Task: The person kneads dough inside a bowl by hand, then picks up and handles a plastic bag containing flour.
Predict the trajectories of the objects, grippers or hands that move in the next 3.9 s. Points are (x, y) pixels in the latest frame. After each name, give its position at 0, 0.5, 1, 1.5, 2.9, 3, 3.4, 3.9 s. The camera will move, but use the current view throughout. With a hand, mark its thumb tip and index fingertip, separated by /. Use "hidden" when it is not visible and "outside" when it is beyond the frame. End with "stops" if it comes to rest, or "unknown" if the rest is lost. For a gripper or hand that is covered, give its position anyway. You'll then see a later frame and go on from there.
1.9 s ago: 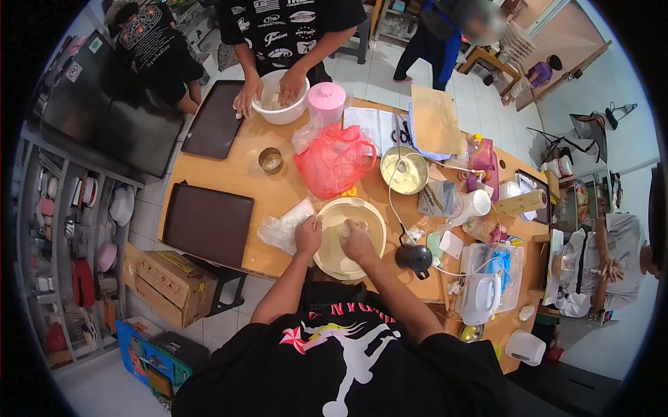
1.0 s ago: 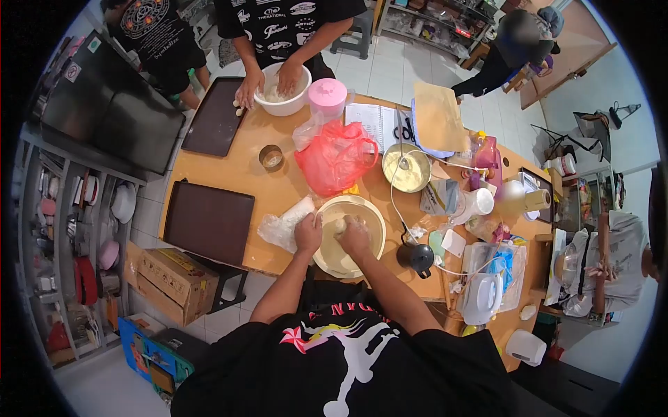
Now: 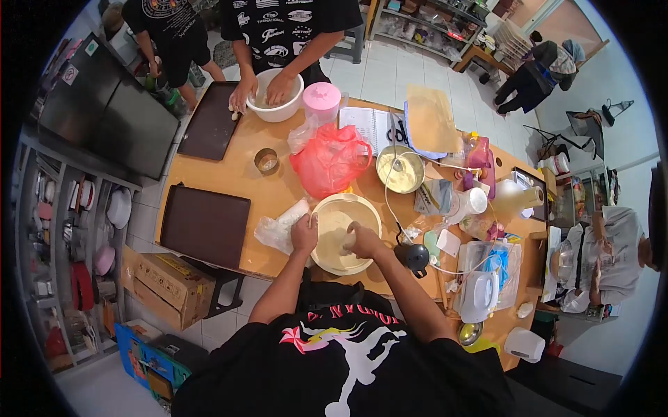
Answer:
lump of pale dough: (350, 239) (346, 229) (338, 223) (340, 225) (340, 225) (339, 226) (337, 228) (345, 230)
right hand: (347, 248)/(350, 235) (329, 234)/(337, 221) (331, 230)/(341, 215) (335, 228)/(343, 221) (336, 237)/(348, 218) (330, 232)/(346, 215) (333, 237)/(344, 219) (336, 246)/(339, 216)

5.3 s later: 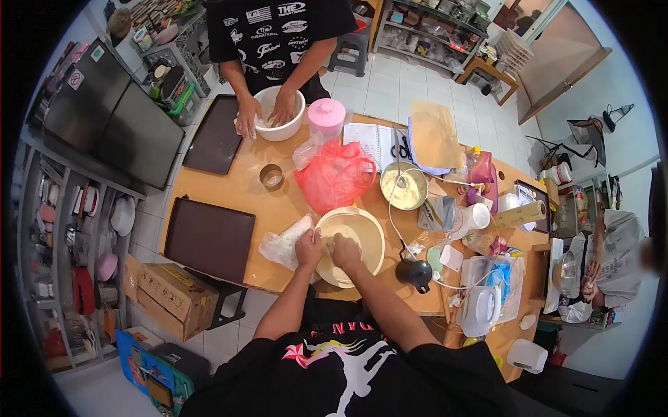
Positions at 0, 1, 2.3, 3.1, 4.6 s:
lump of pale dough: (336, 245) (341, 238) (342, 240) stops
right hand: (331, 245)/(337, 243) (340, 256)/(344, 247) (344, 251)/(348, 234) (353, 246)/(358, 241) (350, 257)/(351, 252)

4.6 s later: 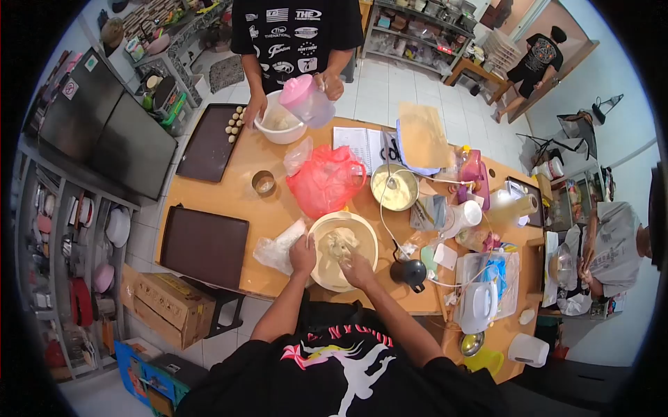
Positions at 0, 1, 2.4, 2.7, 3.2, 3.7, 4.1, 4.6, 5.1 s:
lump of pale dough: (340, 243) (337, 245) (332, 257) (334, 255) (340, 255) (335, 256) (338, 265) (346, 270) (330, 269)
right hand: (343, 259)/(344, 254) (333, 249)/(341, 237) (321, 251)/(323, 260) (331, 249)/(325, 252) (341, 240)/(346, 236) (327, 250)/(335, 244) (330, 264)/(339, 255) (339, 281)/(344, 266) (326, 270)/(335, 271)

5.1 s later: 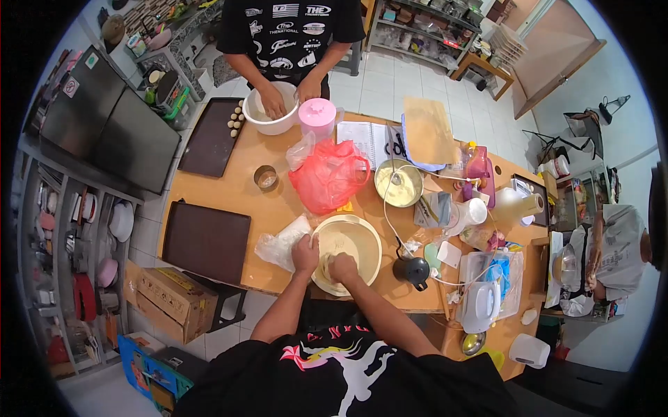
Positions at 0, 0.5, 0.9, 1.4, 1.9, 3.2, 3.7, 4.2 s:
lump of pale dough: (332, 266) (339, 251) (339, 254) (338, 252) (340, 251) (337, 235) (338, 241) (337, 234)
right hand: (329, 266)/(338, 268) (345, 233)/(337, 241) (341, 273)/(355, 259) (341, 262)/(354, 260) (352, 253)/(346, 254) (338, 238)/(347, 232) (340, 270)/(346, 246) (339, 267)/(335, 247)

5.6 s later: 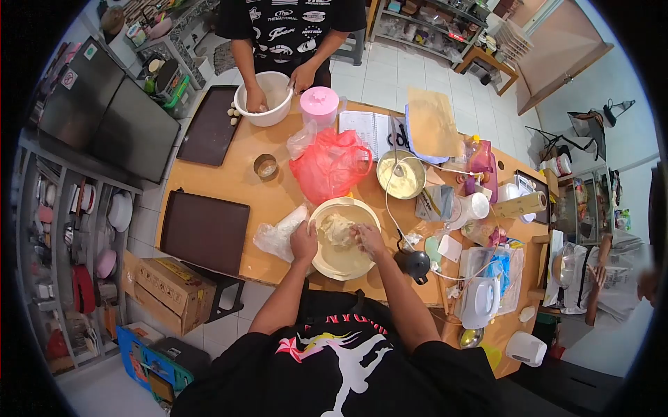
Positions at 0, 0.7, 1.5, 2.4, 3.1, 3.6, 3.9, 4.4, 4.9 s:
lump of pale dough: (337, 230) (334, 232) (343, 247) (354, 243) (360, 224) (343, 235) (347, 234) (340, 243) (337, 237)
right hand: (357, 227)/(350, 229) (330, 243)/(335, 226) (335, 264)/(338, 235) (345, 245)/(355, 239) (360, 222)/(367, 206) (343, 258)/(338, 245) (351, 226)/(353, 222) (333, 262)/(339, 261) (340, 224)/(334, 236)

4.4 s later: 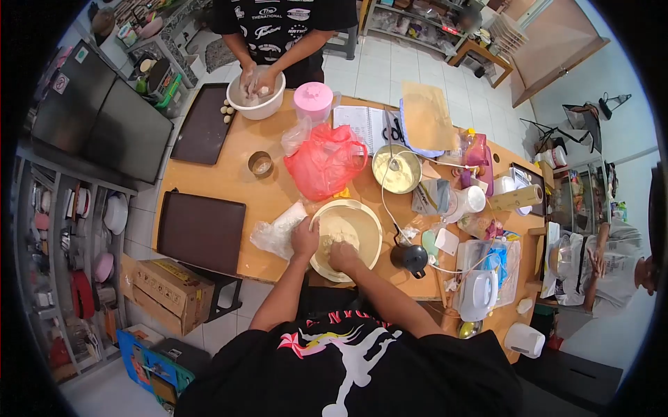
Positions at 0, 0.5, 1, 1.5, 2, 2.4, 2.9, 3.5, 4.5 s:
lump of pale dough: (337, 239) (334, 233) (339, 221) (337, 227) (330, 250) (325, 243) (329, 226) (334, 236) (329, 243)
right hand: (331, 258)/(336, 257) (337, 219)/(331, 232) (357, 206)/(335, 205) (348, 215)/(353, 214) (327, 254)/(334, 255) (327, 233)/(322, 239) (342, 214)/(328, 215) (331, 220)/(335, 221) (329, 240)/(333, 239)

